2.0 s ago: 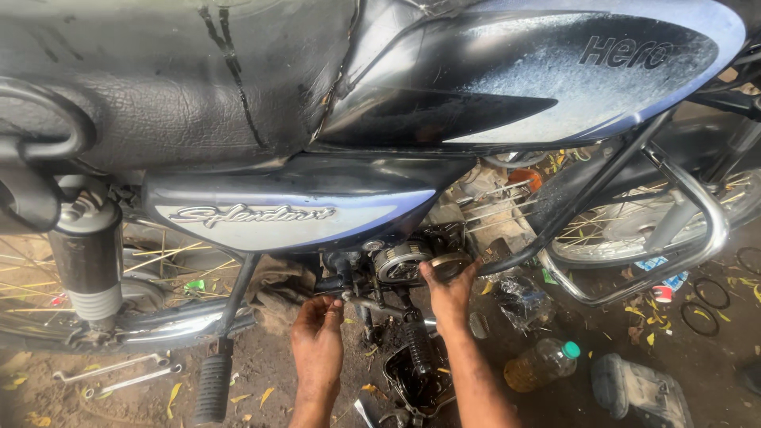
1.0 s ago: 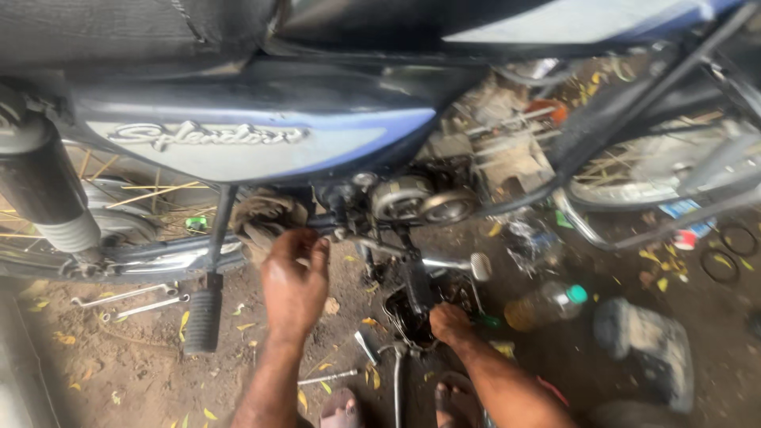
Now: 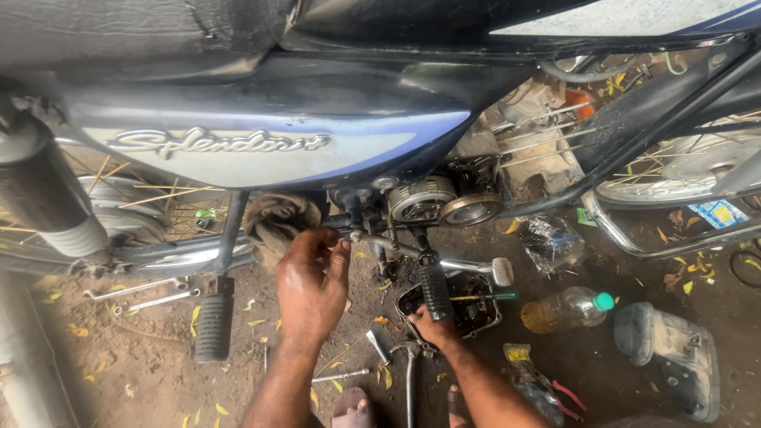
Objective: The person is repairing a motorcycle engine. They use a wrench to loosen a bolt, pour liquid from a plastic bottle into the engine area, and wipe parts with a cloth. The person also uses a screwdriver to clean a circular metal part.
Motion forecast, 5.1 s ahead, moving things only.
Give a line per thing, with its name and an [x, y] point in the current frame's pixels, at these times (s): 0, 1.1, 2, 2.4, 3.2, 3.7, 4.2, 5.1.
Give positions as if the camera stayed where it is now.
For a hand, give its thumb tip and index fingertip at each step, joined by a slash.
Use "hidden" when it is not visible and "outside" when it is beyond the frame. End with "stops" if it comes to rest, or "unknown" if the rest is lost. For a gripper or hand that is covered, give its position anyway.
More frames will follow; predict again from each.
small dark lock nut: hidden hidden hidden [453, 317] hidden hidden hidden [410, 304]
left hand: [343, 244]/[336, 239] [340, 244]/[334, 241] [346, 240]/[341, 236] [392, 286]/[391, 281] [398, 302]/[397, 298] [381, 281]/[384, 278] [375, 277]/[379, 273] [410, 308]/[416, 315]
right hand: [409, 317]/[418, 314] [426, 297]/[424, 291] [430, 307]/[432, 311] [461, 310]/[457, 308] [476, 229]/[478, 222] [469, 212]/[473, 207] [466, 213]/[472, 206] [421, 317]/[417, 290]

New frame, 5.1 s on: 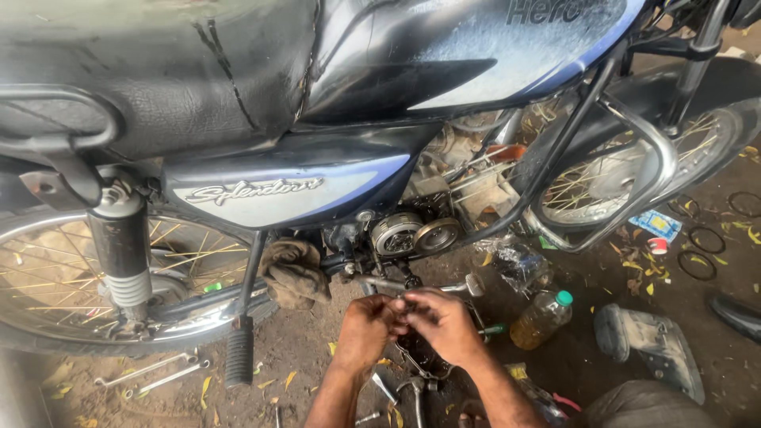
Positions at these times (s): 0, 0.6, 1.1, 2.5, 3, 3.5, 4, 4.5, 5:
small dark lock nut: [400, 307] [404, 301] [439, 240] [438, 241] [443, 239] [440, 241] [439, 240] [439, 243] hidden
left hand: [399, 307]/[405, 312] [393, 309]/[401, 309] [374, 295]/[379, 286] [364, 283]/[366, 279] stops
right hand: [411, 318]/[404, 297] [409, 316]/[405, 296] [433, 250]/[444, 238] [432, 244]/[441, 239] [433, 240]/[441, 238] [432, 243]/[440, 237] [433, 242]/[438, 239] [436, 249]/[437, 244] [433, 256]/[435, 244]

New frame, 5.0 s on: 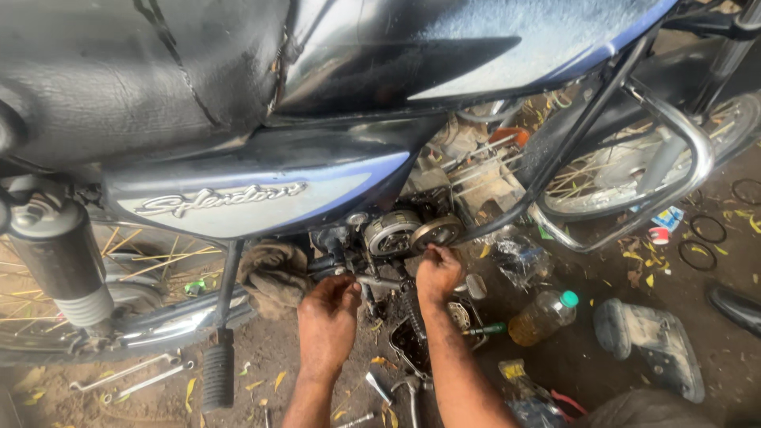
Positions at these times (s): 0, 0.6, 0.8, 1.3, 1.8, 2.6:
dirty brown cloth: [274, 278] [273, 272] [275, 278] [278, 269] [283, 278] outside
long-handled steel socket wrench: [413, 405] [413, 405] [413, 405] outside [347, 368] hidden
left hand: [353, 292]/[354, 286] [304, 287]/[280, 264] [300, 281]/[292, 265] [298, 296]/[286, 279] [284, 297]/[278, 289] [368, 425]/[361, 407]
right hand: [432, 254]/[435, 242] [434, 243]/[445, 239] [436, 239]/[436, 243] [378, 398]/[380, 385] [361, 370]/[361, 364] [375, 419]/[373, 406]

